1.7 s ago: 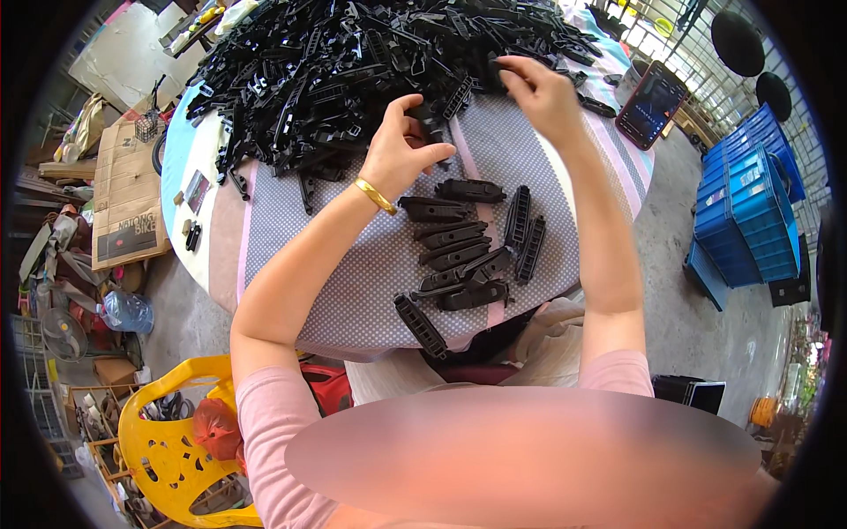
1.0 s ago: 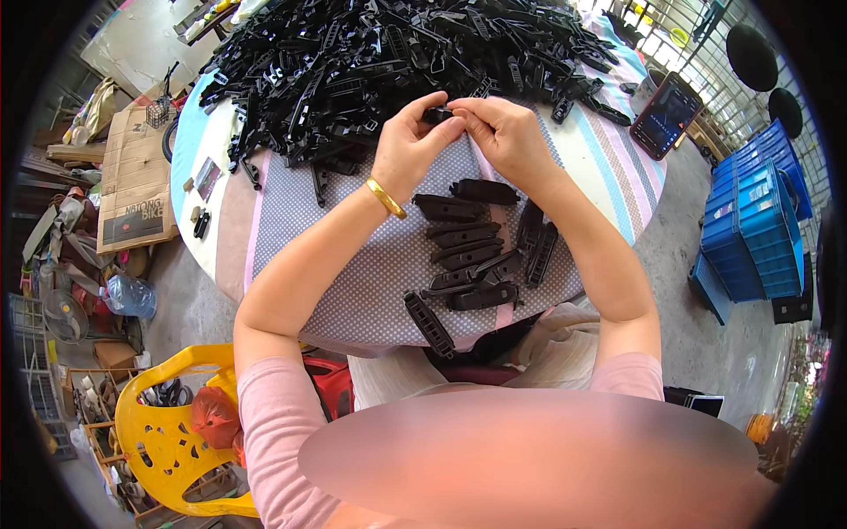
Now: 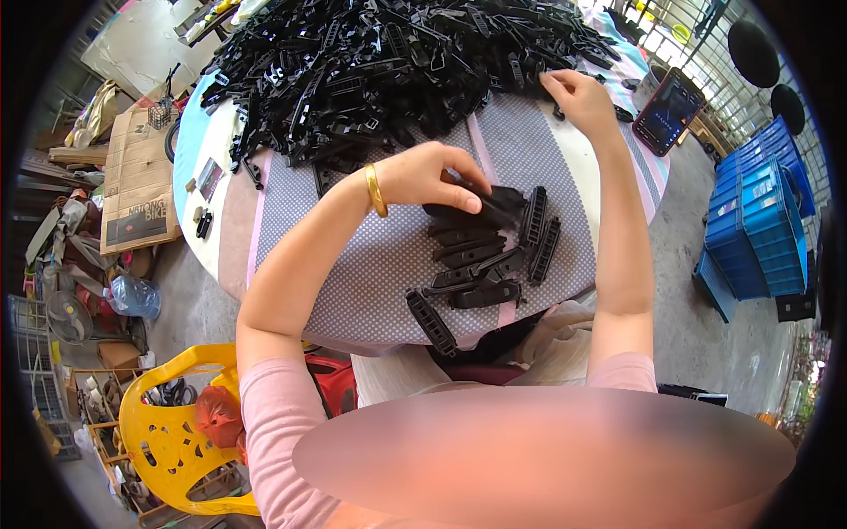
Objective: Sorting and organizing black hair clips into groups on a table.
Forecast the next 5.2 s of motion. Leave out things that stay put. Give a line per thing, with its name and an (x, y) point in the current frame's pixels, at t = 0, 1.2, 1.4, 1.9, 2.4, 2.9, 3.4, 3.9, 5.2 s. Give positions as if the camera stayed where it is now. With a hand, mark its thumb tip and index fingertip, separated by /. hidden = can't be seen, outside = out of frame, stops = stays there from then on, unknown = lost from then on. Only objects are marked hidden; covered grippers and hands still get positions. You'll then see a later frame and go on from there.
black hair clip: (487, 204) (495, 233) stops
black hair clip: hidden (488, 89) (481, 91) (453, 135) (454, 104) (462, 124) (494, 190) (496, 215) (496, 215)
black hair clip: hidden hidden hidden hidden hidden hidden hidden (489, 130) (457, 112)
left hand: (476, 198)/(483, 181) (423, 104)/(423, 87) (430, 107)/(421, 94) (435, 101)/(440, 95) (450, 115)/(444, 96) (450, 141)/(457, 109) (474, 187)/(481, 172) (422, 126)/(437, 107) (450, 123)/(444, 99)
right hand: (537, 85)/(544, 82) (485, 105)/(478, 82) (484, 103)/(474, 82) (461, 139)/(449, 111) (456, 124)/(470, 114) (468, 144)/(467, 110) (495, 123)/(491, 100) (502, 138)/(492, 122) (456, 140)/(460, 108)

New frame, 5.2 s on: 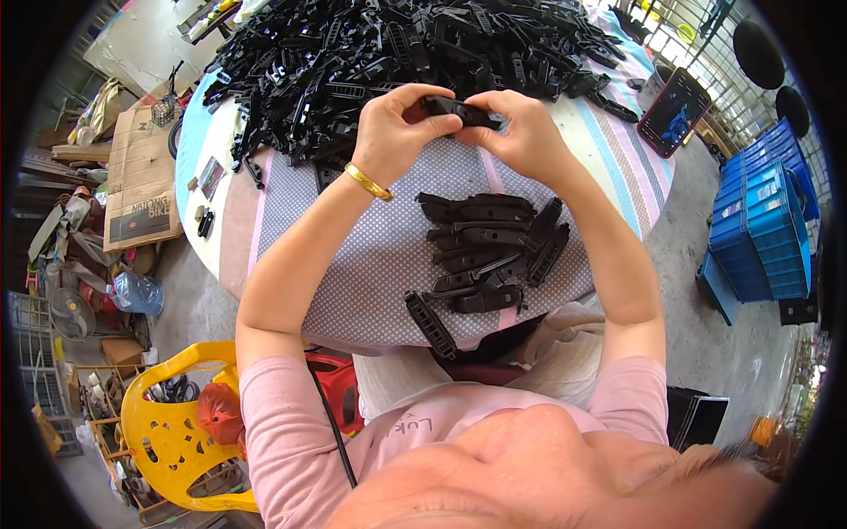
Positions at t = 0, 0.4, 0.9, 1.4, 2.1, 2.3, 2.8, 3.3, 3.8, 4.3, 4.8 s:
black hair clip: (462, 112) (478, 172) (482, 188) stops
black hair clip: hidden (494, 126) (489, 131) (475, 105) (461, 116) (465, 114) (464, 145) (497, 249) stops
black hair clip: hidden hidden hidden hidden hidden hidden (511, 115) (515, 117) (462, 101) (459, 114) (463, 110)
left hand: (455, 123)/(449, 98) (470, 170)/(474, 150) (435, 130)/(449, 116) (433, 102)/(443, 95) (446, 114)/(439, 95) (449, 117)/(442, 95) (456, 144)/(454, 127) (437, 131)/(443, 109) (434, 104)/(432, 76) (453, 117)/(443, 96) (458, 124)/(455, 94)
right hand: (461, 140)/(465, 108) (525, 76)/(515, 71) (500, 137)/(494, 119) (467, 115)/(480, 94) (459, 128)/(462, 89) (462, 132)/(468, 93) (498, 100)/(492, 87) (521, 128)/(518, 108) (469, 120)/(468, 93) (468, 131)/(464, 102) (465, 141)/(467, 113)

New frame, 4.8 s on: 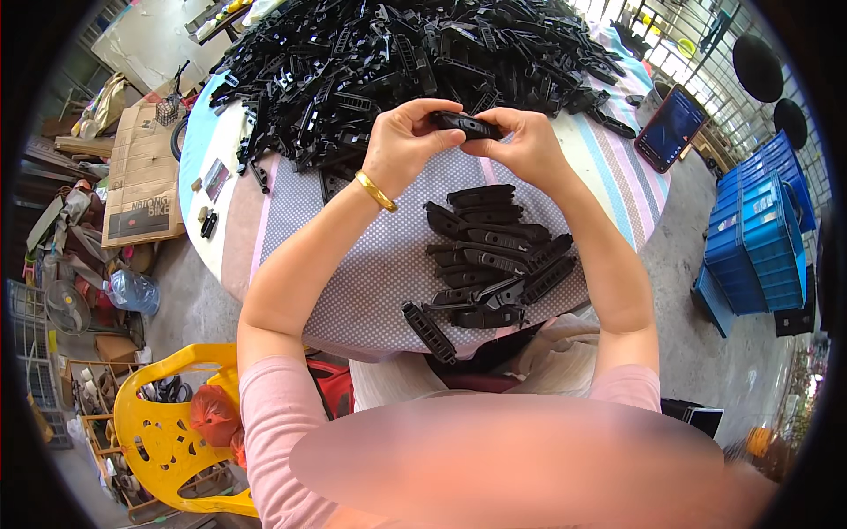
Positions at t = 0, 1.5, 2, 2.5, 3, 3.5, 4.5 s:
black hair clip: (466, 124) (463, 192) (463, 192) (463, 192) (463, 192) (463, 192) hidden
black hair clip: hidden (478, 123) (494, 129) (474, 112) (462, 138) (462, 141) (471, 190)
left hand: (461, 138)/(459, 109) (448, 151)/(443, 143) (453, 147)/(462, 98) (439, 107)/(445, 107) (444, 115)/(457, 124) (457, 153)/(459, 120) (427, 85)/(442, 69)
right hand: (467, 155)/(469, 127) (493, 130)/(484, 107) (490, 148)/(487, 137) (480, 126)/(469, 102) (470, 145)/(463, 127) (474, 167)/(472, 126) (527, 140)/(537, 118)

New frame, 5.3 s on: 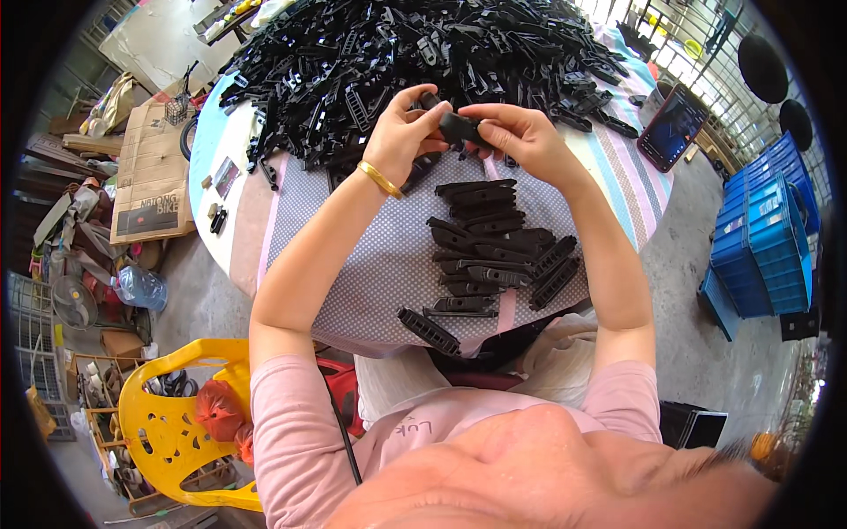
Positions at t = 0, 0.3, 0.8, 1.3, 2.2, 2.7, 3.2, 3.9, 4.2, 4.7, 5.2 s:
black hair clip: (459, 127) (451, 144) (460, 145) (469, 146) (462, 139) (481, 215) stops
black hair clip: hidden hidden hidden hidden hidden (431, 181) (445, 139) (449, 128) (459, 130) (471, 163) (465, 190)
left hand: (443, 106)/(433, 87) (444, 109)/(446, 97) (455, 125)/(463, 132) (462, 163)/(469, 132) (459, 156)/(467, 127) (447, 173)/(437, 161) (447, 126)/(455, 118) (457, 126)/(451, 109) (457, 130)/(455, 110) (466, 150)/(467, 144) (483, 167)/(471, 146)
right hand: (481, 126)/(462, 109) (475, 146)/(456, 131) (472, 143)/(460, 127) (475, 169)/(471, 132) (477, 151)/(476, 134) (496, 163)/(480, 136) (511, 121)/(498, 96) (475, 132)/(459, 115) (466, 163)/(466, 121) (531, 91)/(528, 82) (527, 116)/(516, 98)

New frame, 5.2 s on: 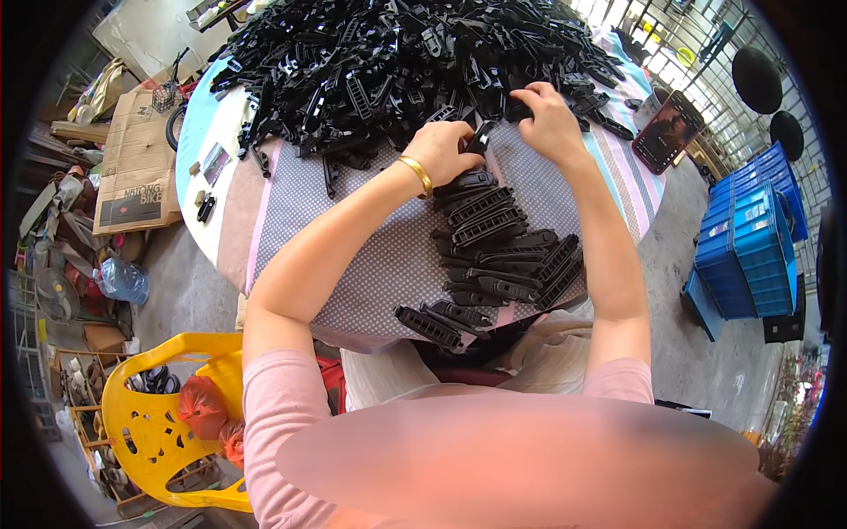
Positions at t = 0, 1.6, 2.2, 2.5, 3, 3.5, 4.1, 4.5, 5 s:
black hair clip: (479, 138) (465, 114) (489, 158) (530, 222) stops
black hair clip: hidden hidden hidden (552, 127) (489, 121) (472, 117) (462, 116) (469, 117) (471, 112)
left hand: (480, 162)/(468, 141) (460, 119)/(447, 92) (481, 165)/(482, 141) (472, 155)/(471, 144) (462, 145)/(443, 100) (481, 137)/(455, 98) (458, 118)/(448, 95) (468, 128)/(464, 97) (465, 124)/(459, 92)
right hand: (525, 114)/(514, 96) (473, 135)/(476, 106) (527, 97)/(515, 94) (550, 140)/(558, 122) (497, 106)/(479, 103) (489, 106)/(484, 110) (470, 137)/(476, 104) (476, 144)/(478, 114) (478, 137)/(485, 109)

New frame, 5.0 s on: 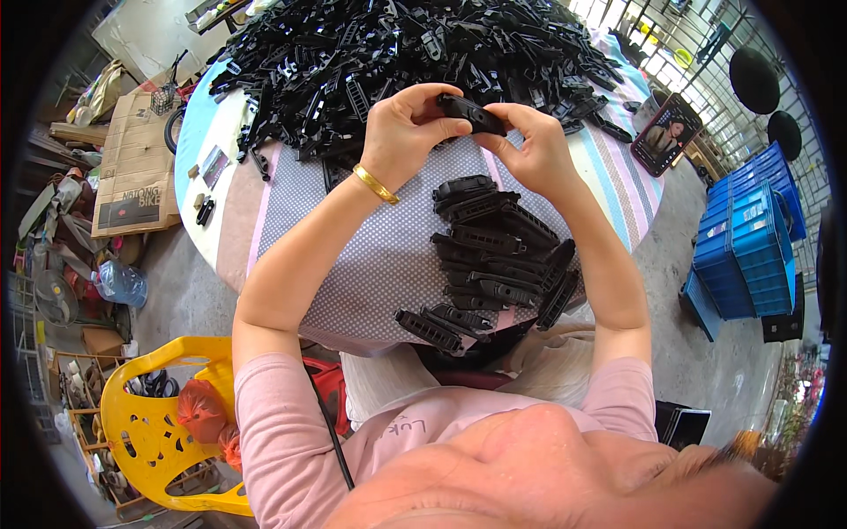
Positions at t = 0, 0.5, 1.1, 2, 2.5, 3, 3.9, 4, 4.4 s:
black hair clip: (471, 115) (489, 163) (517, 189) stops
black hair clip: hidden hidden (460, 124) (477, 152) (474, 120) (474, 126) (481, 199) stops
black hair clip: hidden hidden hidden hidden hidden hidden (506, 109) (510, 117) (506, 136)
left hand: (466, 127)/(459, 95) (479, 171)/(480, 147) (451, 137)/(456, 116) (460, 160)/(476, 141) (454, 136)/(464, 111) (458, 138)/(460, 110) (464, 151)/(461, 143) (447, 132)/(432, 115) (431, 139)/(420, 123)
right hand: (479, 140)/(486, 112) (546, 106)/(540, 91) (525, 130)/(539, 115) (507, 150)/(503, 126) (489, 132)/(483, 104) (482, 137)/(484, 97) (525, 116)/(503, 95) (525, 117)/(505, 100) (512, 144)/(510, 126)

